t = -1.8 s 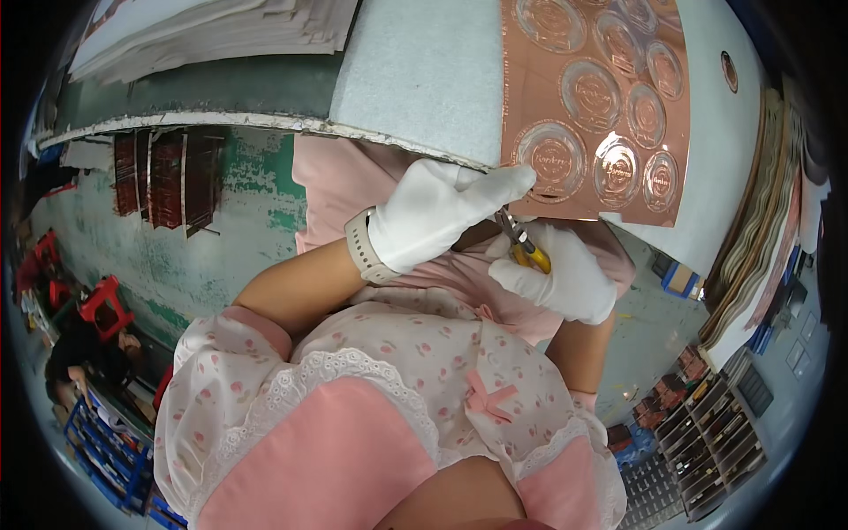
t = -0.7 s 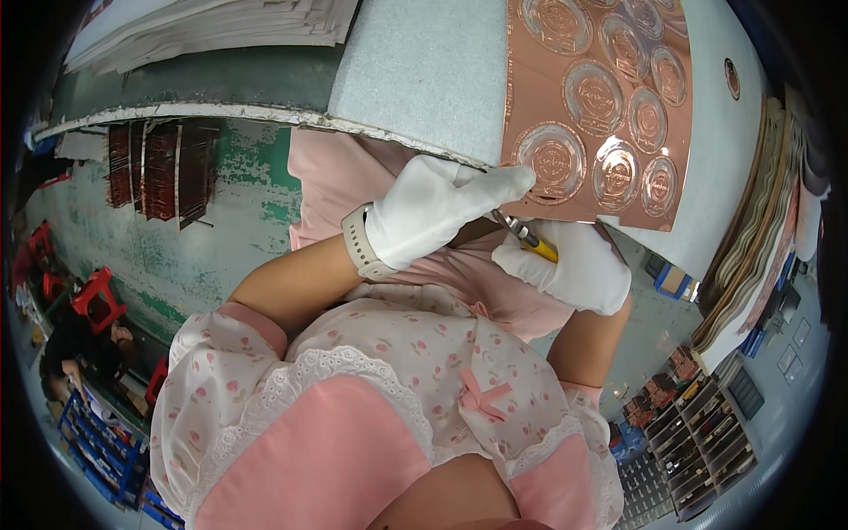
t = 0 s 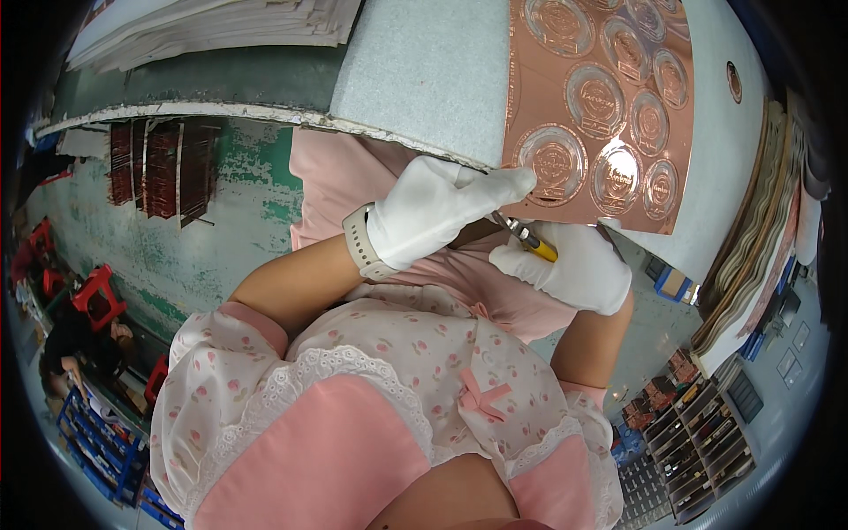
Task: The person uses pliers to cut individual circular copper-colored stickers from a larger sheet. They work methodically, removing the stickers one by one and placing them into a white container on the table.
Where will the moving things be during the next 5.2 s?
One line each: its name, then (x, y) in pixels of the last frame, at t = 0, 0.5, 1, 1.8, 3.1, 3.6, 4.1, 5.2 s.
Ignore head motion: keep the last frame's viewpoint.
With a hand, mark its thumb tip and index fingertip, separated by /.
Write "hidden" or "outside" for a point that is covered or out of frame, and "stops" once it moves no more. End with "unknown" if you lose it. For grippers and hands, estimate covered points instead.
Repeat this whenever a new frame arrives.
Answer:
embossed copper sheet: (621, 57) (621, 56) (623, 55) (621, 58) (603, 54) (538, 35) stops
yellow-handled pliers: (529, 240) (517, 245) (526, 275) (510, 246) (499, 291) (530, 301) (533, 300) (544, 291)
left hand: (513, 196)/(524, 187) (514, 194)/(523, 187) (505, 206)/(526, 202) (512, 180)/(519, 178) (516, 197)/(509, 217) (300, 139)/(320, 144) (375, 216)/(362, 211) (547, 239)/(550, 225)
right hand: (503, 262)/(519, 240) (483, 270)/(495, 245) (496, 298)/(513, 275) (477, 269)/(496, 263) (476, 321)/(487, 299) (504, 315)/(506, 308) (505, 311)/(503, 303) (521, 285)/(516, 261)

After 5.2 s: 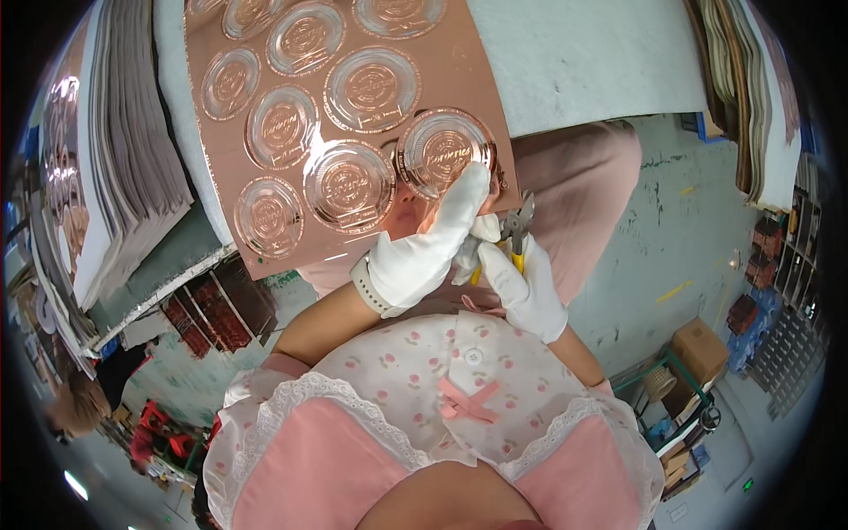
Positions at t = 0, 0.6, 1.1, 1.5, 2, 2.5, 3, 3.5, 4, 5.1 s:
embossed copper sheet: (306, 42) (306, 42) (306, 42) (305, 40) (307, 29) (307, 29) (301, 30) (299, 32) (290, 30) (443, 91)
yellow-handled pliers: (515, 244) (521, 236) (516, 235) (518, 234) (512, 207) (497, 204) (502, 225) (502, 210) (523, 208) (581, 229)
left hand: (471, 197)/(479, 176) (475, 195)/(487, 179) (437, 179)/(460, 159) (503, 213)/(506, 202) (543, 249)/(551, 251) (524, 211)/(537, 236) (480, 136)/(521, 177) (475, 128)/(514, 154) (491, 173)/(517, 160) (396, 287)/(405, 250)
right hand: (481, 256)/(469, 233) (490, 236)/(466, 227) (477, 224)/(462, 233) (478, 233)/(471, 243) (479, 228)/(472, 224) (473, 215)/(464, 217) (466, 220)/(457, 253) (477, 203)/(461, 211) (491, 202)/(487, 201) (545, 194)/(545, 218)

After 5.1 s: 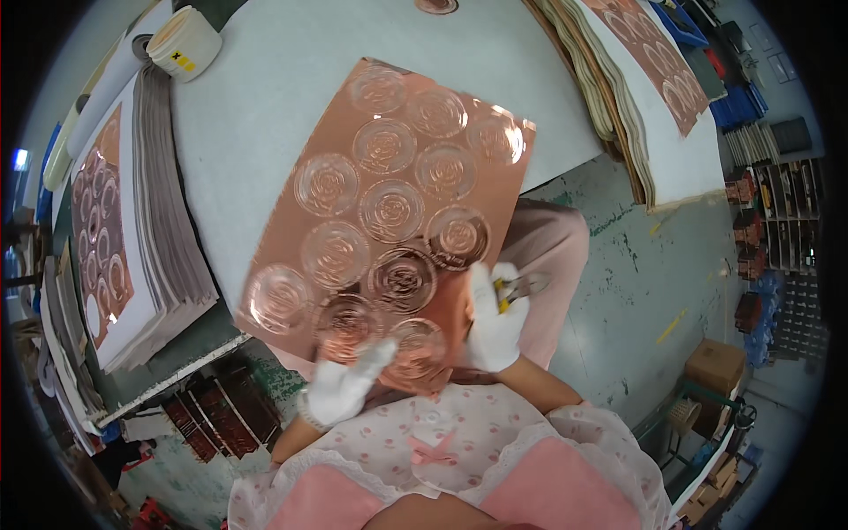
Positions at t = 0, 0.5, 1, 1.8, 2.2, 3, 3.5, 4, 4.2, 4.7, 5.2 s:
embossed copper sheet: (391, 212) (312, 206) (310, 212) (338, 271) (333, 277) (332, 277) (334, 278) (338, 282) stops
yellow-handled pliers: (509, 290) (506, 284) (518, 236) (520, 264) (524, 258) (521, 257) (531, 250) (529, 245) stops
left hand: (375, 361)/(379, 333) (187, 359)/(181, 341) (420, 274)/(445, 286) (407, 360)/(419, 350) (399, 373)/(410, 356) (396, 376)/(405, 361) (395, 376)/(407, 359) (412, 376)/(420, 363) (414, 376)/(432, 365) (411, 379)/(426, 366) (402, 384)/(416, 374)
right hand: (474, 272)/(479, 289) (483, 266)/(475, 282) (490, 219)/(487, 227) (519, 251)/(506, 261) (514, 257)/(514, 278) (524, 256)/(513, 279) (508, 256)/(523, 276) (510, 252)/(550, 267) (511, 250)/(554, 268) (525, 241)/(544, 279) (521, 249)/(551, 259)

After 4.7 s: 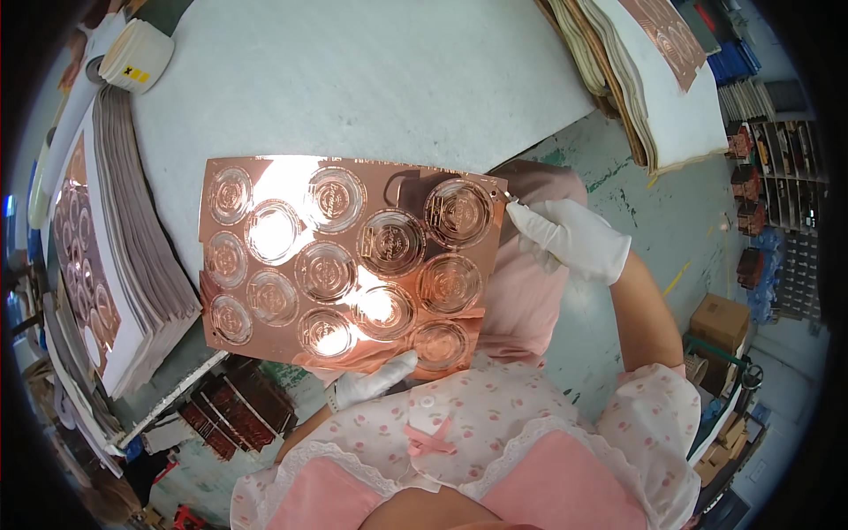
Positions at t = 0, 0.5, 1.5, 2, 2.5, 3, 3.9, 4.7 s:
yellow-handled pliers: (525, 209) (527, 213) (529, 202) (534, 214) (530, 218) (529, 218) (530, 217) (537, 184)
right hand: (514, 212)/(539, 250) (511, 219)/(545, 228) (525, 209)/(537, 239) (538, 187)/(532, 247) (535, 189)/(528, 250) (534, 190)/(525, 252) (535, 184)/(530, 253) (508, 186)/(510, 187)

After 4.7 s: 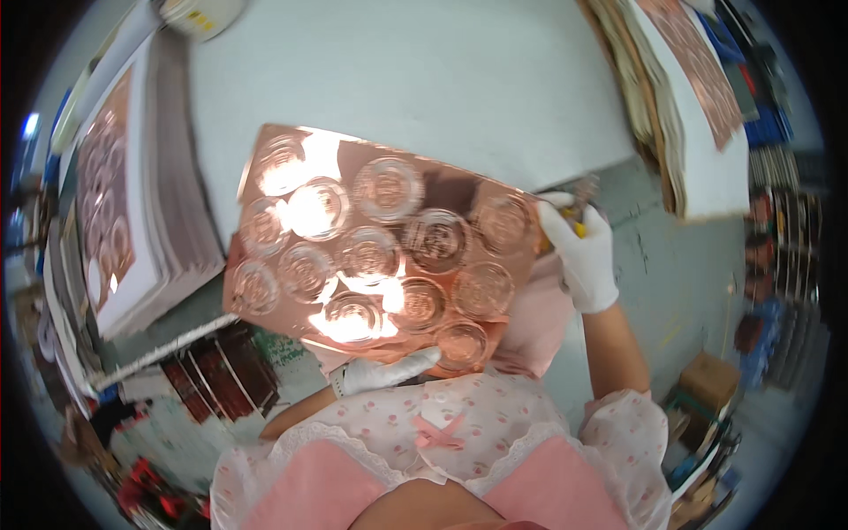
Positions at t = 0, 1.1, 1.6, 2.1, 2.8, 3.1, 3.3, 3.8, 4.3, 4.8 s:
embossed copper sheet: (368, 257) (408, 171) (371, 139) stops
yellow-handled pliers: (574, 213) (600, 262) (518, 312) (492, 325) (496, 324) (506, 314) (507, 308) (508, 305) (506, 302) (503, 300)
left hand: (432, 357)/(449, 347) (239, 226)/(227, 192) (448, 333)/(443, 353) (466, 288)/(484, 288) (488, 272)/(490, 283) (496, 262)/(501, 294) (499, 259)/(501, 300) (498, 250)/(496, 301) (498, 247)/(492, 297) (498, 256)/(497, 288)
right hand: (547, 210)/(548, 211) (573, 247)/(573, 254) (488, 329)/(499, 326) (460, 350)/(456, 329) (466, 334)/(461, 323) (482, 314)/(468, 313) (485, 305)/(468, 312) (491, 302)/(468, 307) (492, 294)/(469, 306) (489, 289)/(466, 302)

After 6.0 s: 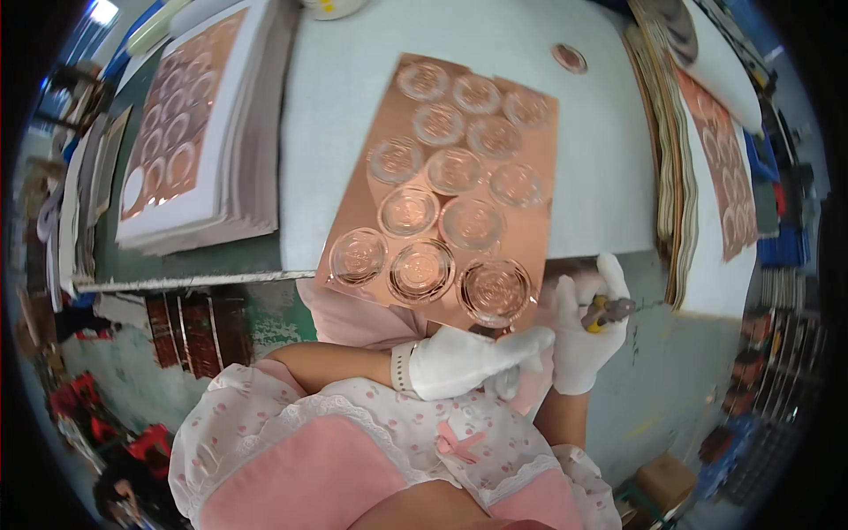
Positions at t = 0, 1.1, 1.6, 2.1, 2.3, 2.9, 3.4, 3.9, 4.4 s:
embossed copper sheet: (453, 174) outside (90, 76) (158, 120) (172, 115) (181, 112) (196, 110) (206, 99) (206, 99)
yellow-handled pliers: (599, 311) hidden outside outside (381, 1) (273, 49) (265, 59) (283, 45) (326, 53)
left hand: (541, 335)/(531, 366) (206, 10)/(229, 22) unknown

